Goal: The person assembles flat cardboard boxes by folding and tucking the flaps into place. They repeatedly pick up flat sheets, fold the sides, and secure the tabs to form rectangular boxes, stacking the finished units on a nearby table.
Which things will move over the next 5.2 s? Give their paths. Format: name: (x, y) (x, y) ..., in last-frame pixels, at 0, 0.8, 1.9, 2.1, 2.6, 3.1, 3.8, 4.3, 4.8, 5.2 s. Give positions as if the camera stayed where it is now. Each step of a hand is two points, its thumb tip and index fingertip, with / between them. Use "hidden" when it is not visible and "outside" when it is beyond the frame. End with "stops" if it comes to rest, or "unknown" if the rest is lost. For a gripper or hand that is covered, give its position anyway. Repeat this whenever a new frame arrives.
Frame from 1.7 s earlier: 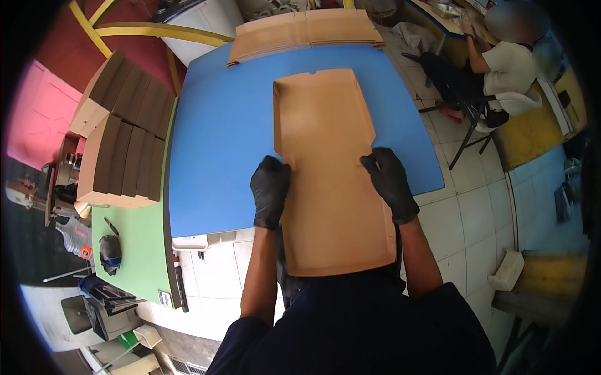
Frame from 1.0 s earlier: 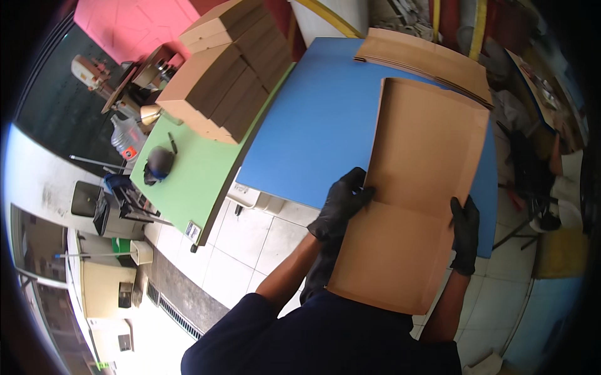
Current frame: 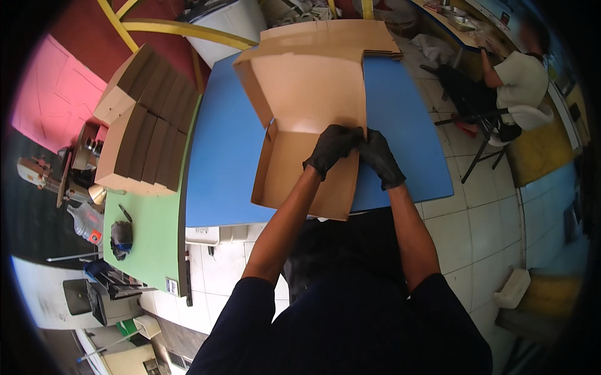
brown cardboard box: (308, 134) (301, 123) (302, 125) (301, 125) (307, 124) (337, 126) (356, 108) (358, 112) (367, 125) (369, 127)
left hand: (357, 133)/(353, 139) (338, 138)/(337, 139) (344, 145)/(346, 139) (345, 142)/(347, 139) (353, 145)/(350, 147) (297, 136)/(294, 136) (323, 147)/(308, 137) (318, 144)/(313, 142) stops
right hand: (353, 138)/(351, 133) (359, 138)/(355, 133) (357, 142)/(360, 132) (358, 140)/(363, 130) (351, 169)/(357, 158) (393, 133)/(393, 127) (310, 139)/(320, 140) (319, 143)/(319, 144) stops

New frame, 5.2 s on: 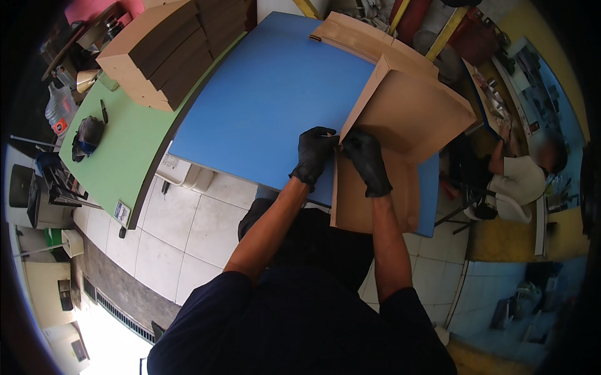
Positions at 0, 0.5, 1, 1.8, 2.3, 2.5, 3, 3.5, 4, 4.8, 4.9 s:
brown cardboard box: (394, 148) (392, 146) (386, 146) (371, 148) (358, 165) (362, 161) (362, 155) (361, 152) (284, 105) (129, 26) (131, 26)
left hand: (338, 138)/(335, 134) (334, 139)/(331, 128) (337, 144)/(330, 120) (318, 116)/(327, 104) (297, 193)/(302, 156) (306, 181)/(305, 159) (311, 178)/(311, 162) (313, 175)/(310, 156) (220, 154)/(205, 138) (236, 120)/(235, 123) (236, 123)/(236, 125)
right hand: (344, 141)/(345, 143) (342, 144)/(341, 145) (338, 142)/(337, 144) (418, 161)/(418, 153) (384, 221)/(404, 189) (381, 216)/(403, 189) (364, 206)/(375, 186) (365, 209)/(372, 187) (333, 182)/(326, 167) (140, 56)/(125, 29) (136, 56)/(123, 30)

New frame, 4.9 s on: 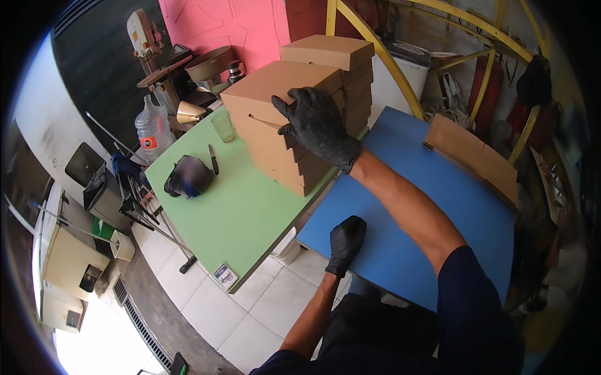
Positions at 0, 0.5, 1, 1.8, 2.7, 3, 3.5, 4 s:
brown cardboard box: (275, 91) (290, 86) stops
flat cardboard box sheet: (475, 156) (475, 156) (474, 158) (472, 159) (466, 229) (449, 248) (497, 246) (502, 286)
left hand: (363, 224)/(360, 225) (355, 224)/(354, 227) (349, 226)/(349, 226) (341, 223)/(341, 226) (343, 220)/(342, 215) (345, 222)/(346, 217) (469, 232)/(477, 194) (533, 216)/(533, 188)
right hand: (285, 130)/(278, 95) (374, 131)/(380, 114) (486, 190)/(487, 185) (492, 182)/(488, 180) (525, 262)/(529, 256) (501, 275)/(511, 276) (552, 248)/(556, 236) (563, 265)/(570, 260)

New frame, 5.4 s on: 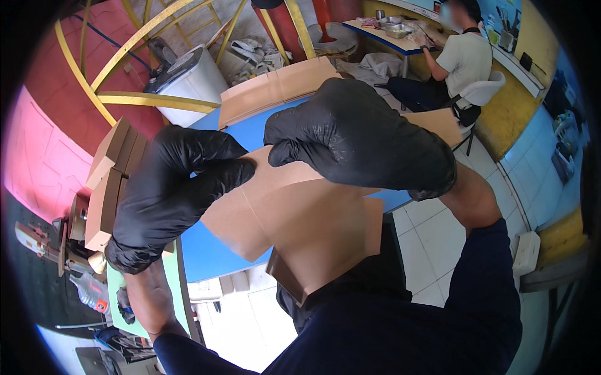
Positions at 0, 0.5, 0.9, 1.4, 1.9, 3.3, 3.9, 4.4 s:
flat cardboard box sheet: (310, 216) (297, 212) (292, 211) (279, 213) (271, 200) (285, 198) (280, 189) (287, 191)
left hand: (244, 176)/(243, 162) (219, 182)/(213, 174) (196, 192)/(188, 181) (164, 204)/(156, 189) (169, 191)/(170, 161) (186, 156)/(195, 169) (170, 142)/(184, 151) (198, 172)/(209, 163)
right hand: (278, 154)/(273, 140) (294, 151)/(288, 134) (323, 147)/(312, 131) (348, 143)/(344, 130) (352, 90)/(349, 74) (327, 77)/(322, 71) (337, 106)/(323, 103) (330, 86)/(321, 85)

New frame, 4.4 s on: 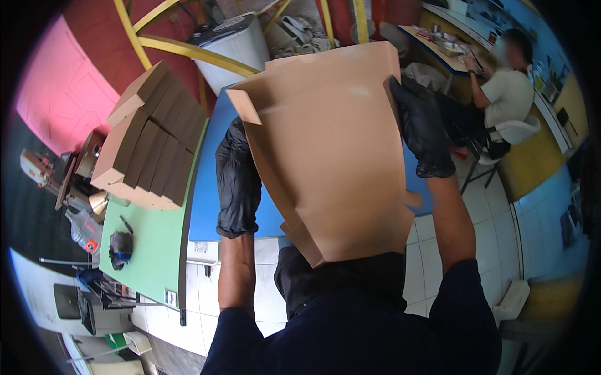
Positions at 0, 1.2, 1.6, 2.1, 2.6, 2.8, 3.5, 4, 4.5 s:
flat cardboard box sheet: (329, 169) (318, 169) (321, 163) (318, 156) (312, 149) (319, 154) (316, 150) (322, 146) (323, 157)
left hand: (241, 127)/(253, 122) (233, 127)/(247, 127) (244, 136)/(258, 136) (249, 134)/(259, 132) (259, 146)/(261, 143) (268, 154)/(270, 149) (275, 160)/(268, 164) (269, 154)/(262, 147) (269, 149)/(273, 154)
right hand: (394, 81)/(383, 78) (381, 112)/(372, 99) (380, 102)/(369, 100) (378, 106)/(368, 105) (370, 114)/(358, 112) (368, 115)/(359, 113) (367, 135)/(360, 121) (380, 117)/(368, 103) (368, 131)/(361, 133)

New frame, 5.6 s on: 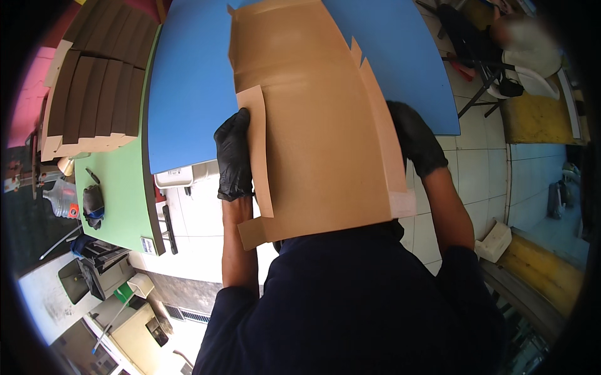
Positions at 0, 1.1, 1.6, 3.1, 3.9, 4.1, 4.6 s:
flat cardboard box sheet: (315, 122) (316, 124) (314, 124) (332, 81) hidden hidden outside
left hand: (245, 111)/(255, 114) (280, 175)/(284, 175) (284, 190)/(284, 192) (321, 191)/(321, 172) unknown
right hand: (371, 114)/(364, 108) (376, 154)/(373, 146) (385, 171)/(370, 152) (390, 156)/(390, 142) unknown

